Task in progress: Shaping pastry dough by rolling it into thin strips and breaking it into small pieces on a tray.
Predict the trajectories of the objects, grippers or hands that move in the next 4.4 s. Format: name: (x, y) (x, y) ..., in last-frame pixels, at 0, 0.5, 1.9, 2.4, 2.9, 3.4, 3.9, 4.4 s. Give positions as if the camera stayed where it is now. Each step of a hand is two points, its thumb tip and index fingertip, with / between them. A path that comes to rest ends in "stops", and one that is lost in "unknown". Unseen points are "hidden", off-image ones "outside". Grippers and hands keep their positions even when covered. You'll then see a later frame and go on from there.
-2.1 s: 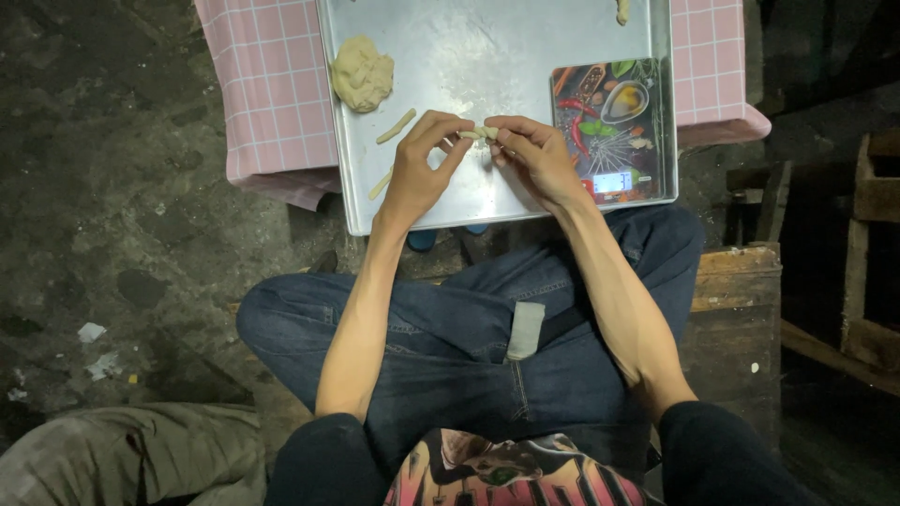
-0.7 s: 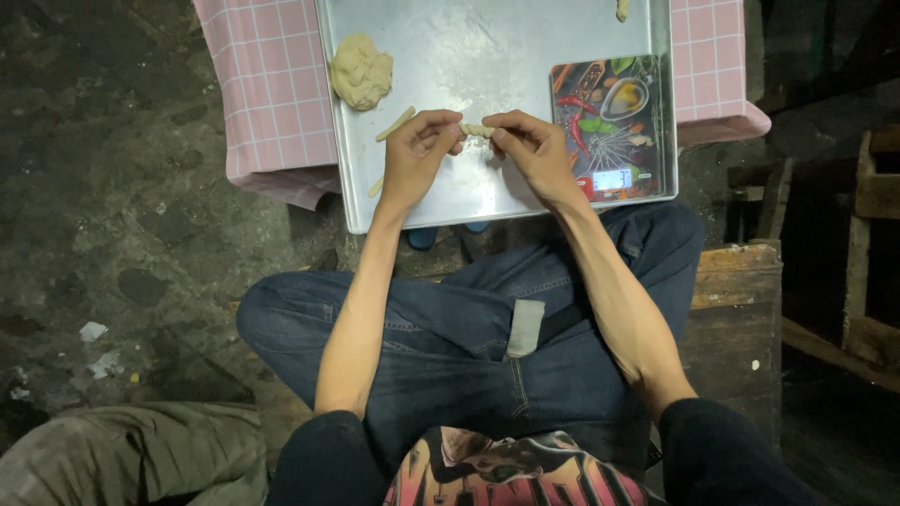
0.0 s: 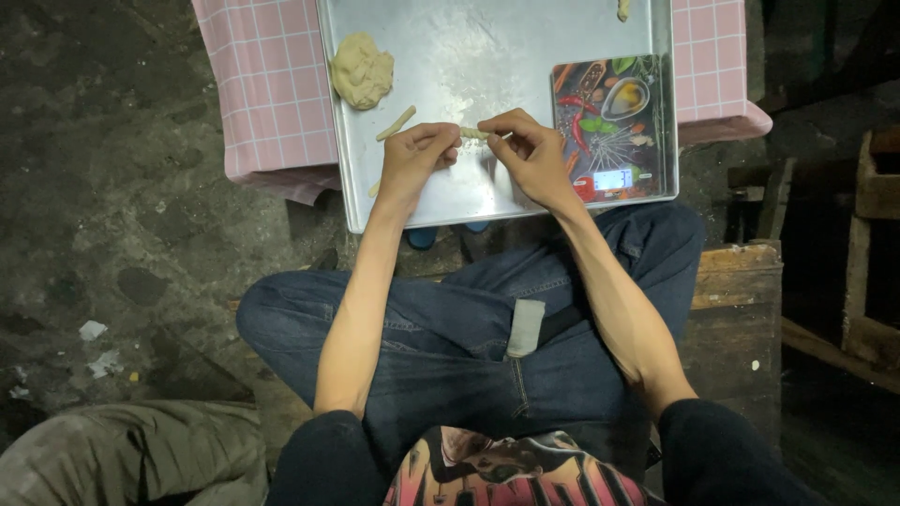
twisted dough strip: (474, 134) (473, 142) outside stops
right hand: (487, 136)/(478, 125) (471, 152)/(468, 129) outside (611, 1)/(613, 13) (599, 11)/(601, 35) (595, 11)/(598, 14) outside (641, 0)/outside

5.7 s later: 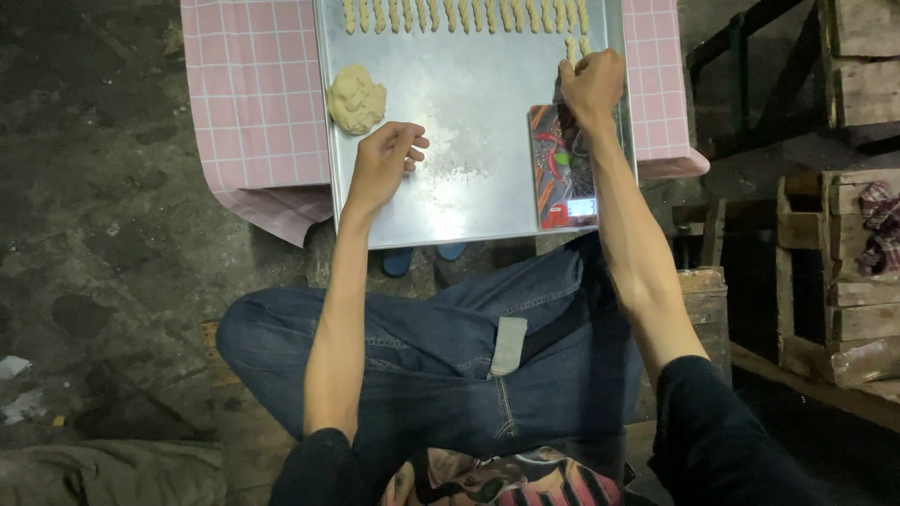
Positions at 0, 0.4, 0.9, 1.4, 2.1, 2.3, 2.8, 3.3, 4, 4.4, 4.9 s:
thin plain dough strip: hidden (403, 169) (406, 171) (570, 142) (592, 152) (592, 152) (592, 152) (576, 156) (466, 184) (466, 166) (449, 103)
left hand: (414, 129)/(424, 134) (372, 108)/(391, 114) (370, 113)/(386, 115) (396, 118)/(406, 122) (413, 125)/(413, 154) (432, 129)/(426, 127) (413, 126)/(386, 106) (429, 135)/(411, 115) (405, 124)/(396, 110) (393, 120)/(387, 104) (376, 112)/(373, 98)
right hand: (563, 58)/(582, 89) (448, 170)/(446, 153) (417, 169)/(419, 167) (580, 146)/(575, 140) (727, 145)/(672, 126) (729, 145)/(671, 127) (676, 134)/(645, 147) (577, 161)/(583, 151) (470, 207)/(473, 179) (441, 211)/(455, 163) (403, 74)/(421, 35)

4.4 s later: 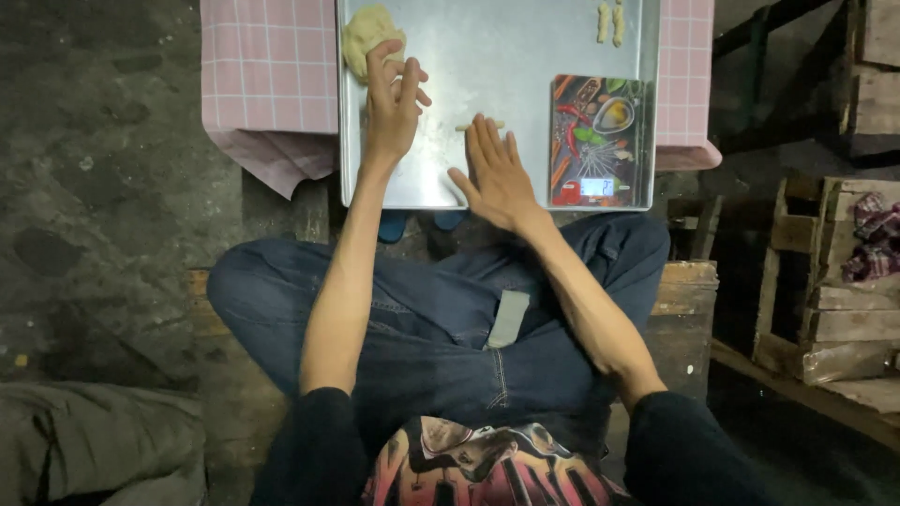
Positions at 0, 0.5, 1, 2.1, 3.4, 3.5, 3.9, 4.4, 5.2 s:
thin plain dough strip: (480, 126) (468, 57) (477, 101) (481, 112) (479, 132) (479, 133) (482, 131) (477, 134) (464, 108)
left hand: (412, 64)/(406, 47) (395, 53)/(392, 37) (401, 57)/(396, 41) (417, 71)/(411, 58) (475, 131)/(470, 131) (477, 131)/(470, 131) (478, 134)/(476, 128) (466, 136)/(462, 120) (422, 76)/(420, 73)
right hand: (450, 172)/(468, 123) (423, 18)/outside (450, 116)/(476, 67) (480, 149)/(486, 104) (478, 137)/(478, 131) (478, 136)/(477, 130) (484, 137)/(483, 125) (491, 134)/(492, 121) (450, 149)/(463, 100)

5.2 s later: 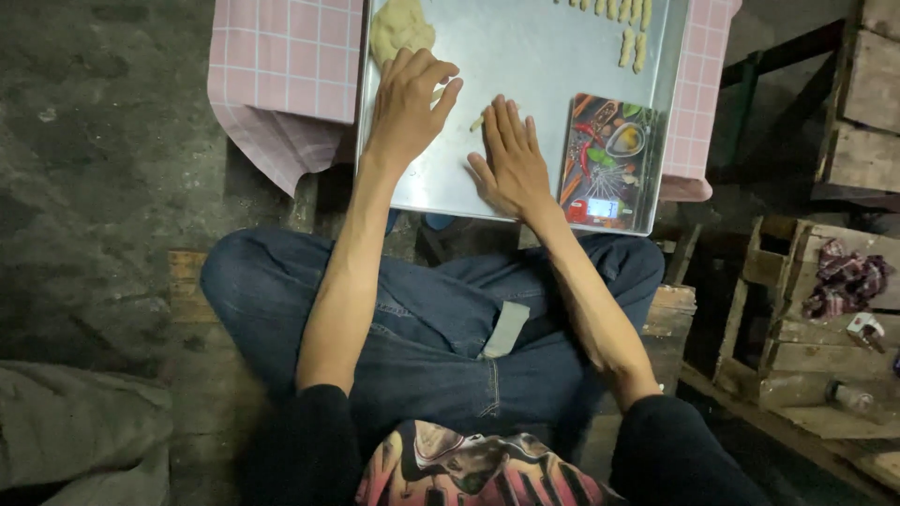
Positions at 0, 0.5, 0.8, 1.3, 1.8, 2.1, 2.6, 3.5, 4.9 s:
thin plain dough strip: (489, 115) (496, 129) (501, 138) (499, 126) (499, 120) (495, 158) (492, 161) (487, 167) (489, 151)
right hand: (470, 155)/(488, 107) (451, 86)/(474, 36) (504, 187)/(506, 149) (482, 136)/(503, 90) (473, 136)/(495, 81) (484, 191)/(496, 145) (462, 106)/(500, 70) (459, 212)/(484, 168) (460, 185)/(483, 140)

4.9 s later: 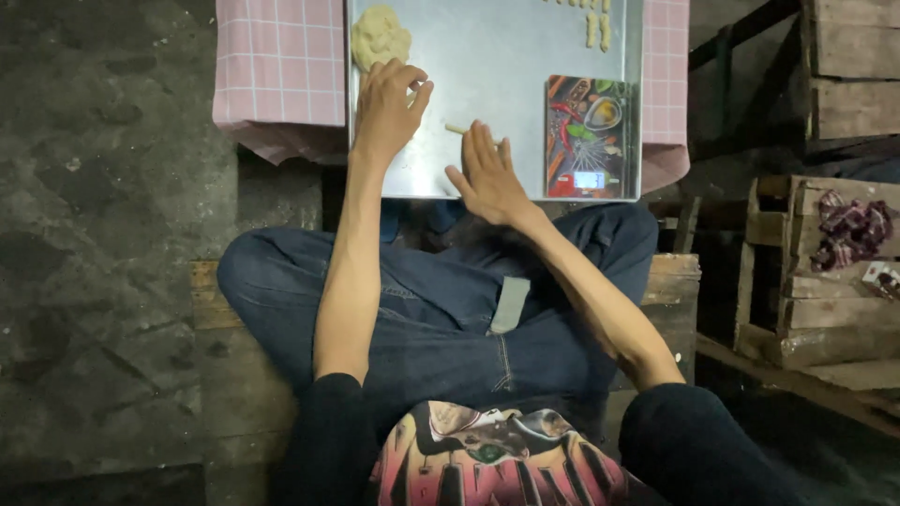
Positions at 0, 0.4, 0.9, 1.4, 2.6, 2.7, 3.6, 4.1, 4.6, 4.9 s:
thin plain dough strip: (471, 135) (471, 150) (483, 143) hidden (465, 81) (461, 77) (510, 139) (502, 124) (481, 92) (488, 89)
left hand: (429, 82)/(425, 84) (433, 92)/(429, 95) (429, 85)/(425, 89) (421, 78)/(416, 79) (412, 75)/(409, 75) (407, 71)/(405, 70) (493, 152)/(482, 133) (483, 133)/(483, 129) (456, 84)/(451, 73) (462, 71)/(459, 63)
right hand: (448, 170)/(465, 128) (486, 162)/(489, 154) (484, 174)/(487, 141) (433, 59)/(452, 12) (418, 91)/(428, 37) (409, 77)/(423, 21) (528, 118)/(523, 96) (523, 121)/(527, 117) (504, 106)/(506, 91) (514, 102)/(511, 95)

